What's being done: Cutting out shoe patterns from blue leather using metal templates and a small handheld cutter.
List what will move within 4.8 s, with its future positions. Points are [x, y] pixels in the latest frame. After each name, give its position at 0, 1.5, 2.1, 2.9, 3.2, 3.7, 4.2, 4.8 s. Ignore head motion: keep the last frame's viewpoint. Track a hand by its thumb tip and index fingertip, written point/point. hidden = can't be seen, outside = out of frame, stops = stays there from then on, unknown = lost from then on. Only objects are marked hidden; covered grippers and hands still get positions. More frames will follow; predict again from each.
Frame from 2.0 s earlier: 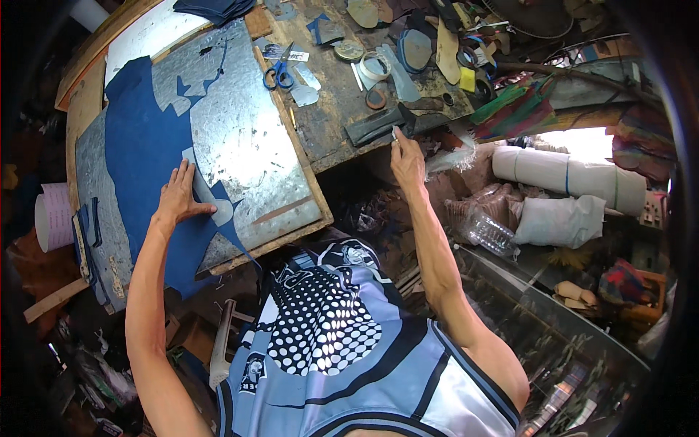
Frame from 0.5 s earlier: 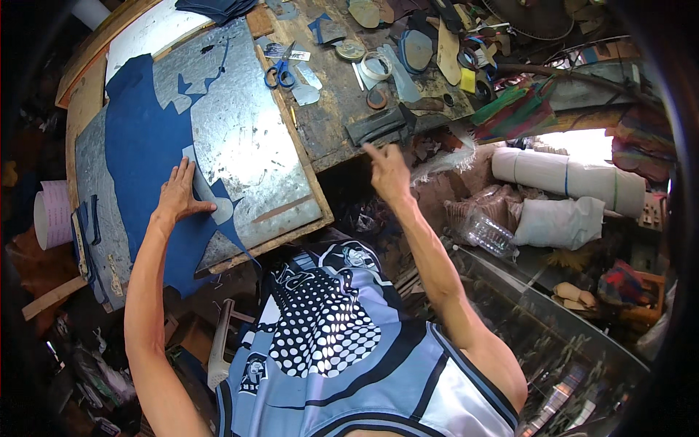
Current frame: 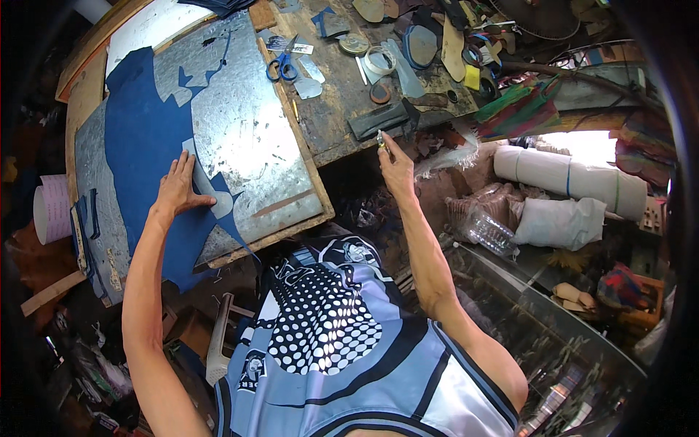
small handheld cutter: [386, 147] [381, 148] [382, 148] [399, 136] [381, 149] [413, 141] [406, 158] [357, 164]
right hand: [382, 150]/[382, 136] [379, 151]/[379, 138] [383, 147]/[383, 133] [395, 143]/[396, 127] [387, 155]/[381, 137] [412, 148]/[410, 130] [407, 148]/[409, 138] [357, 147]/[355, 136]

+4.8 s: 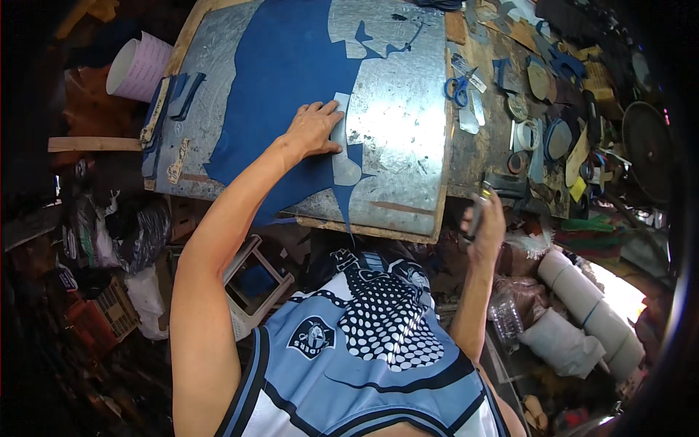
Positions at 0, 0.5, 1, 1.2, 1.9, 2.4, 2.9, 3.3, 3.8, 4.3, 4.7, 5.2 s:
small handheld cutter: [477, 213] [364, 100] [361, 100] [360, 100] [374, 104] [373, 108] [358, 113] [358, 113] [356, 115] [355, 130] [356, 147] [357, 157]
right hand: [488, 201]/[487, 189] [368, 103]/[364, 94] [365, 103]/[360, 95] [364, 103]/[360, 96] [378, 106]/[374, 100] [370, 110]/[378, 105] [357, 117]/[366, 111] [358, 116]/[366, 111] [357, 118]/[365, 113] [355, 132]/[362, 126] [355, 148]/[362, 140] [355, 160]/[363, 151]

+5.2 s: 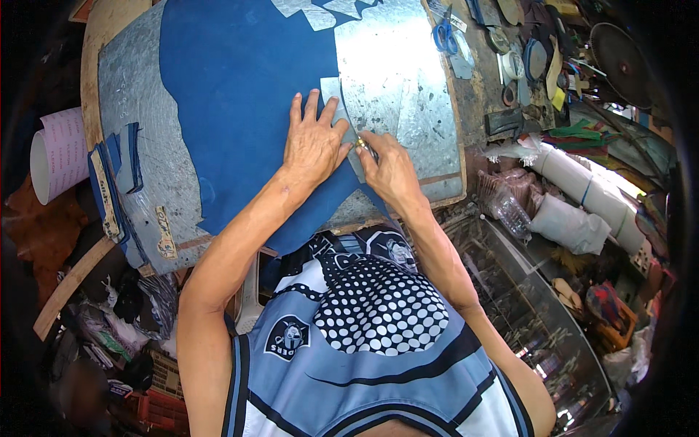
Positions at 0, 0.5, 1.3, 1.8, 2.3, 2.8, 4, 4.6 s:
small handheld cutter: [364, 145] [372, 160] [380, 172] [382, 160] [391, 163] [395, 172] [383, 188] [406, 193]
left hand: [347, 144]/[338, 127] [352, 144]/[340, 124] [353, 145]/[341, 121] [354, 150]/[339, 118] [356, 151]/[333, 114] [355, 151]/[333, 112] [364, 150]/[355, 96] [368, 149]/[354, 129]
right hand: [365, 150]/[366, 135] [372, 164]/[373, 149] [378, 173]/[379, 162] [393, 167]/[384, 153] [400, 169]/[391, 156] [399, 179]/[394, 163] [382, 194]/[387, 178] [406, 195]/[402, 182]

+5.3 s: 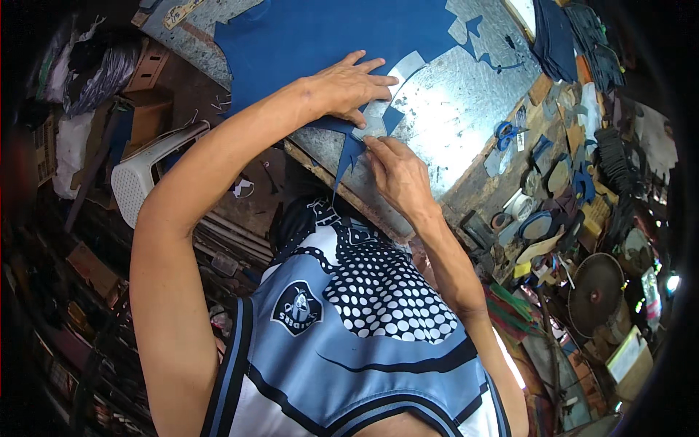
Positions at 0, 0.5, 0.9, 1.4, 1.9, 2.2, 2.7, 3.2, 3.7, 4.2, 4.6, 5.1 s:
small handheld cutter: [367, 146] [365, 142] [379, 153] [384, 153] [391, 143] [425, 140] [402, 118] [392, 232] [319, 191] [377, 155] [397, 157] [487, 177]
curved metal template: [384, 93] [384, 95] [384, 95] [385, 95] [385, 95] [383, 94] [391, 94] [391, 99] [390, 103] [391, 97] [391, 101] [484, 119]
curved blue leather cutout: hidden hidden hidden hidden hidden hidden hidden hidden hidden hidden [408, 81] [481, 116]
long pointed blue leather scrap: [347, 156] [347, 156] [347, 156] [347, 156] [347, 156] [347, 156] [347, 156] [347, 156] [315, 155] hidden hidden hidden
right hand: [374, 157]/[369, 141] [374, 156]/[370, 139] [385, 162]/[381, 146] [393, 161]/[385, 148] [405, 152]/[391, 140] [420, 148]/[414, 131] [397, 125]/[407, 116] [379, 218]/[393, 219] [312, 185]/[320, 188] [369, 150]/[388, 154] [393, 151]/[403, 151] [489, 159]/[488, 157]

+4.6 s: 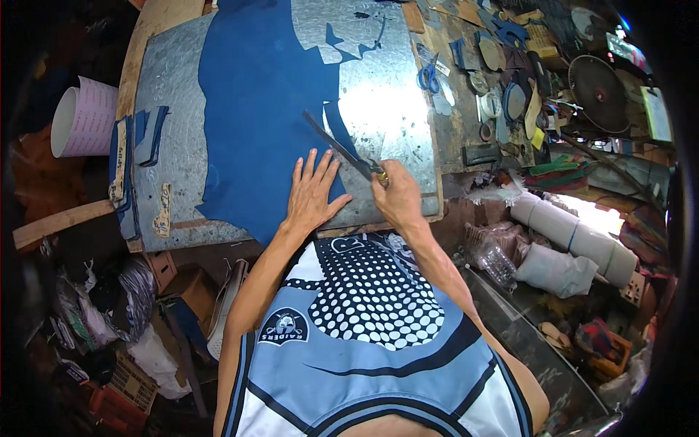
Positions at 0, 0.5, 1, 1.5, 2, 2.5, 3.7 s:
small handheld cutter: [382, 177] [446, 120] [428, 109] [429, 107] [432, 181] [397, 184] [330, 169]
curved metal template: [344, 152] [405, 88] [401, 83] [402, 84] [427, 103] [387, 124] [333, 36]
large blue leather sheet: [262, 115] [262, 115] [262, 115] [269, 131] [268, 120] [263, 142] [247, 144]
curved blue leather cutout: [340, 131] [401, 91] stops
left hand: [349, 197]/[335, 161] [309, 155]/[286, 132] [280, 168]/[259, 151] [220, 184]/[201, 176] [216, 183]/[209, 176] [217, 221]/[211, 211] [189, 148]/[179, 147]
right hand: [377, 176]/[382, 170] [435, 108]/[434, 106] [410, 115]/[423, 99] [417, 109]/[428, 91] [448, 143]/[426, 134] [386, 162]/[390, 158] [326, 170]/[330, 156]

